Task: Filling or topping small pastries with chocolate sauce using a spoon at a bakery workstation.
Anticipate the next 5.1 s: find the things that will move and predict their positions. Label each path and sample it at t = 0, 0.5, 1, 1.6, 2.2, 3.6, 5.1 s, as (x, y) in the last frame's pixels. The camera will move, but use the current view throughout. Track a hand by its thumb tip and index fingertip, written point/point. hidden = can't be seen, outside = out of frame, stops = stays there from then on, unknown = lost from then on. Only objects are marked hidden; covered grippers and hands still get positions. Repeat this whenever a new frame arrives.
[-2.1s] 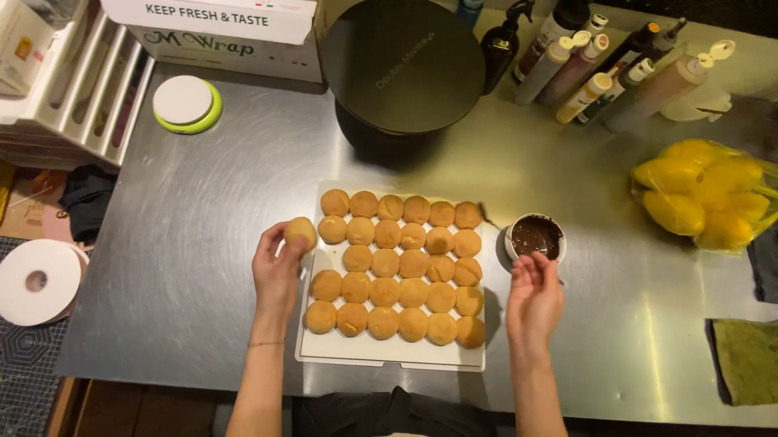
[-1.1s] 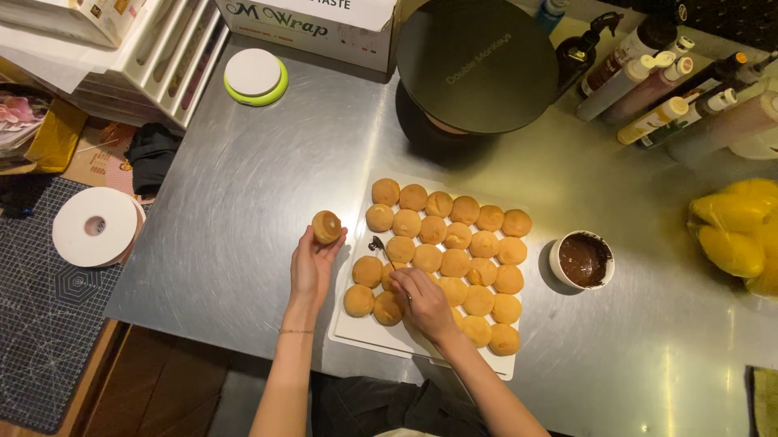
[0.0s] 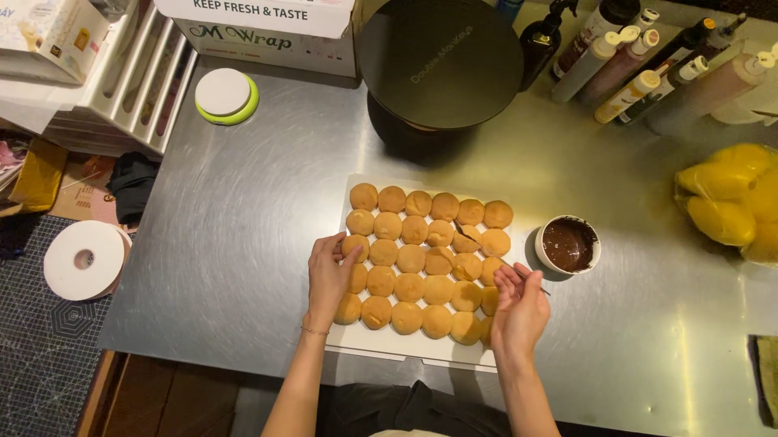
long metal spoon: (498, 257) (607, 276) (592, 281) (612, 284) (555, 237) (375, 265) (580, 279)
white pastry board: (421, 269) (417, 273) (419, 272) (431, 243) stops
round golden pastry: (355, 248) (362, 233) stops
round golden pastry: (356, 278) (356, 278) (356, 278) (356, 278) (360, 254) (311, 251) (363, 254)
round golden pastry: (348, 308) (348, 308) (348, 308) (348, 308) (348, 308) (348, 308) (363, 286)
left hand: (362, 247)/(346, 236) (424, 365)/(437, 339) (428, 361)/(437, 326) (385, 260)/(357, 238) (373, 265)/(355, 234) (301, 248)/(312, 242) (366, 303)/(343, 266)
right hand: (544, 274)/(519, 266) (624, 291)/(609, 281) (597, 290)/(588, 281) (650, 313)/(630, 299) (594, 261)/(579, 255) (383, 285)/(377, 276) (583, 290)/(577, 284)

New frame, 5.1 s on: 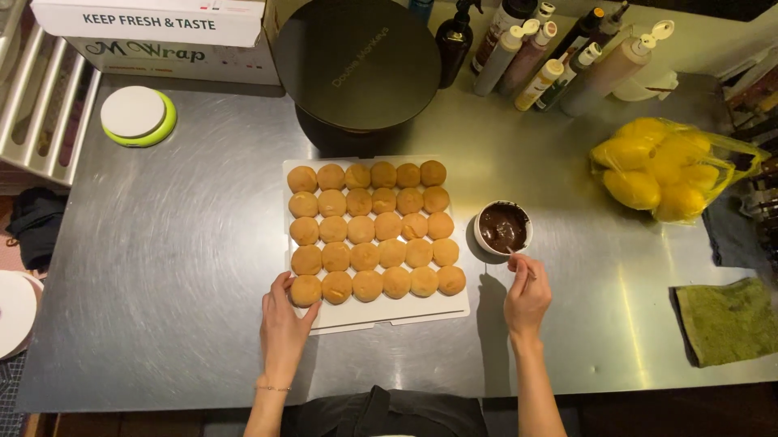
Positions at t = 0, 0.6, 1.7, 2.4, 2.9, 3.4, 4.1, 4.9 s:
long metal spoon: (515, 252) (528, 252) (312, 308) (349, 285) (387, 275) (492, 258) (540, 257) (479, 264)
round golden pastry: (305, 290) (288, 263) (253, 287) (255, 293) (305, 291) stops
round golden pastry: (337, 286) (337, 286) (337, 286) (337, 286) (337, 286) (337, 286) (344, 290) (280, 263)
left hand: (319, 309)/(289, 275) (293, 265)/(287, 256) (239, 287)/(247, 275) (256, 292)/(251, 284) (324, 298)/(292, 279) (319, 305)/(294, 280) (359, 307)/(335, 270) (296, 270)/(278, 250)
right hand: (519, 262)/(514, 257) (546, 278)/(542, 270) (320, 326)/(318, 321) (381, 282)/(363, 289) (429, 274)/(412, 277) (539, 271)/(516, 264) (563, 268)/(544, 263) (529, 279)/(497, 275)

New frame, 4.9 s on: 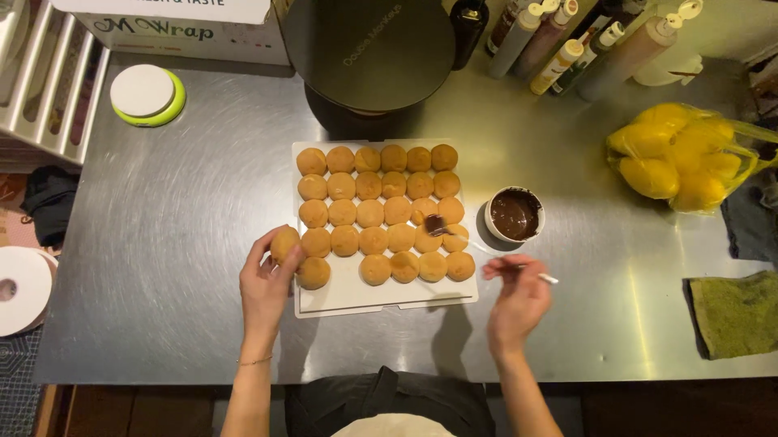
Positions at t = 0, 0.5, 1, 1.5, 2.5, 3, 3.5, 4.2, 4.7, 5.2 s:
long metal spoon: (486, 250) (359, 286) (359, 284) (399, 267) (556, 250) (531, 249) (540, 254) (511, 256) (385, 292) (388, 290)
round golden pastry: (286, 244) (267, 261) (278, 260) (302, 266) (348, 272) (342, 276) stops
round golden pastry: (374, 269) (374, 269) (374, 269) (374, 269) (374, 269) (374, 269) (372, 274) (322, 255) (285, 267) (300, 266)
left hand: (301, 250)/(284, 230) (282, 265)/(262, 245) (298, 267)/(270, 244) (325, 280)/(293, 248) (359, 287)/(349, 263) (391, 288)/(367, 256) (385, 282)/(364, 257) (324, 258)/(319, 242) (305, 275)/(276, 251) (320, 272)/(290, 250)
right hand: (537, 266)/(505, 261) (362, 303)/(357, 297) (365, 301)/(361, 295) (435, 263)/(415, 268) (585, 259)/(562, 253) (545, 254)/(528, 253) (565, 278)/(555, 269) (553, 265)/(530, 261) (388, 312)/(384, 304) (398, 311)/(390, 302)

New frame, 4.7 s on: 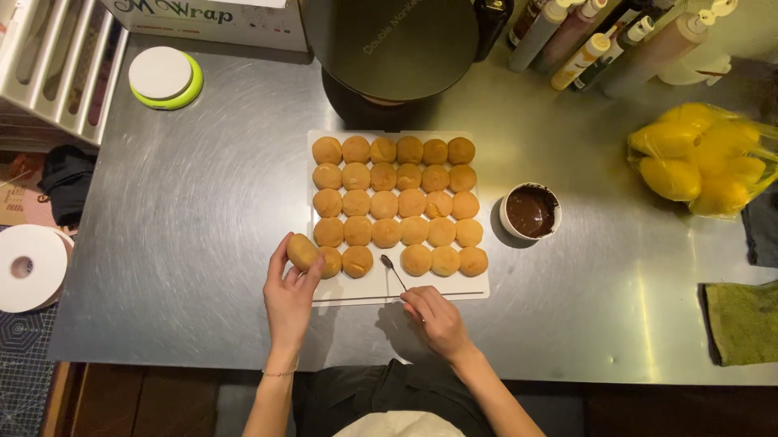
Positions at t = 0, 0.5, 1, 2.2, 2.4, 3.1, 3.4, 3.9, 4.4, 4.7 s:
long metal spoon: (400, 280) (404, 279) (426, 272) (497, 256) (568, 261) (572, 251) (559, 247) (533, 265) (430, 284) (435, 285)
round golden pastry: (301, 251) (316, 251) (332, 252) (392, 260) (392, 263) stops
round golden pastry: (416, 260) (416, 260) (416, 260) (416, 260) (416, 260) (418, 263) (423, 264) (339, 247) (342, 251) (347, 251)
left hand: (321, 260)/(292, 235) (336, 258)/(306, 235) (352, 266)/(323, 235) (394, 273)/(392, 254) (394, 279)/(393, 256) (427, 272)/(407, 250) (435, 275)/(410, 251) (349, 250)/(336, 226) (350, 264)/(333, 240) (358, 266)/(342, 241)
right hand: (403, 300)/(399, 292) (414, 299)/(405, 290) (450, 284)/(435, 281) (533, 276)/(519, 273) (595, 270)/(573, 260) (602, 265)/(579, 253) (588, 274)/(576, 263) (588, 278)/(558, 273) (433, 307)/(434, 297) (438, 306)/(440, 298)

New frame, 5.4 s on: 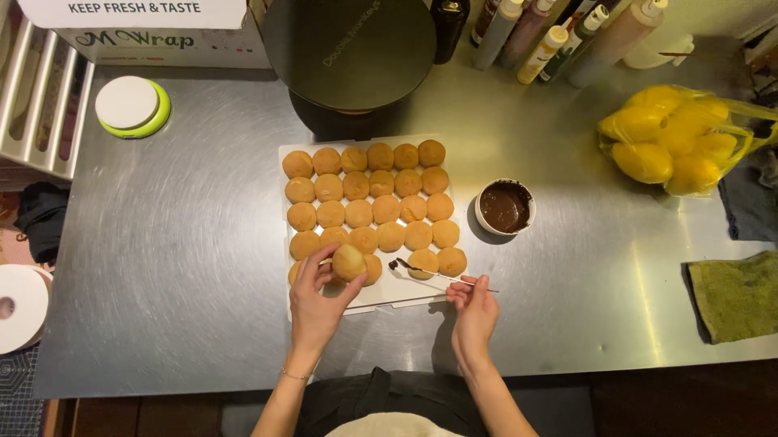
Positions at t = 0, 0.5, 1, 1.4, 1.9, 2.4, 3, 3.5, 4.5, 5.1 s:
long metal spoon: (444, 276) (469, 266) (555, 245) (524, 237) (545, 241) (534, 235) (448, 279) (432, 283) (498, 257) (522, 230)
round golden pastry: (348, 261) (398, 268) (404, 267) (401, 267) stops
round golden pastry: (423, 263) (423, 263) (423, 263) (423, 263) (427, 263) (421, 259) (343, 242) (338, 246) (411, 254) (426, 259)
left hand: (364, 280)/(342, 248) (397, 284)/(396, 257) (405, 284)/(399, 256) (432, 279)/(417, 245) (427, 277)/(419, 251) (434, 271)/(411, 244) (321, 241)/(348, 234) (327, 251)/(344, 241) (421, 273)/(397, 237) (430, 279)/(423, 249)
right hand: (484, 279)/(463, 279) (509, 279)/(489, 275) (584, 258)/(559, 250) (528, 242)/(516, 240) (578, 258)/(559, 249) (561, 258)/(549, 248) (462, 299)/(454, 293) (439, 309)/(437, 298) (539, 272)/(521, 269) (495, 273)/(491, 265)

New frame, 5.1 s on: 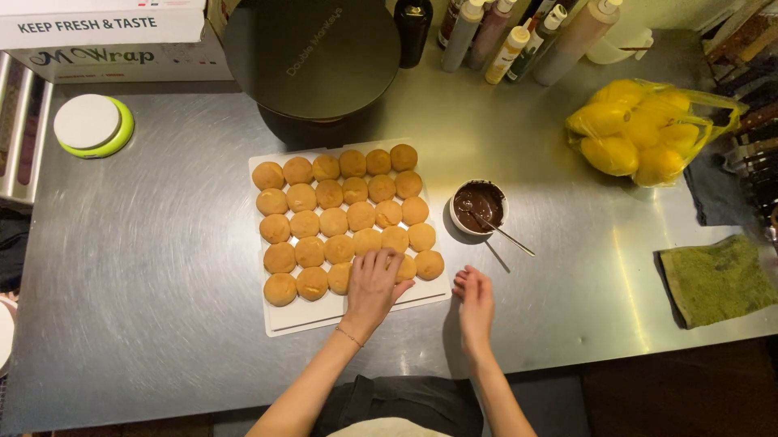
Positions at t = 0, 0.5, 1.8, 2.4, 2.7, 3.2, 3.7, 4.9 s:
long metal spoon: (498, 231) (498, 231) (501, 243) (509, 238) (513, 240) (421, 295) (427, 294) (464, 277)
white pastry board: (346, 233) (337, 234) (328, 232) stops
round golden pastry: (402, 267) (379, 278) (379, 278) (379, 278) (379, 278) (379, 278) (379, 278) hidden
round golden pastry: (428, 265) (428, 265) (418, 281) (343, 263) (346, 261) (350, 259) (354, 259) (409, 276)
left hand: (413, 285)/(403, 256) (377, 286)/(383, 263) (416, 289)/(414, 260) (324, 257)/(331, 242) (338, 259)/(338, 238) (361, 268)/(350, 247) (364, 272)/(352, 250) (415, 288)/(401, 260)
right hand: (477, 275)/(473, 267) (436, 299)/(438, 277) (510, 247)/(497, 242) (532, 259)/(526, 254) (542, 257)/(529, 253) (427, 321)/(428, 314) (439, 318)/(437, 312) (495, 288)/(485, 288)

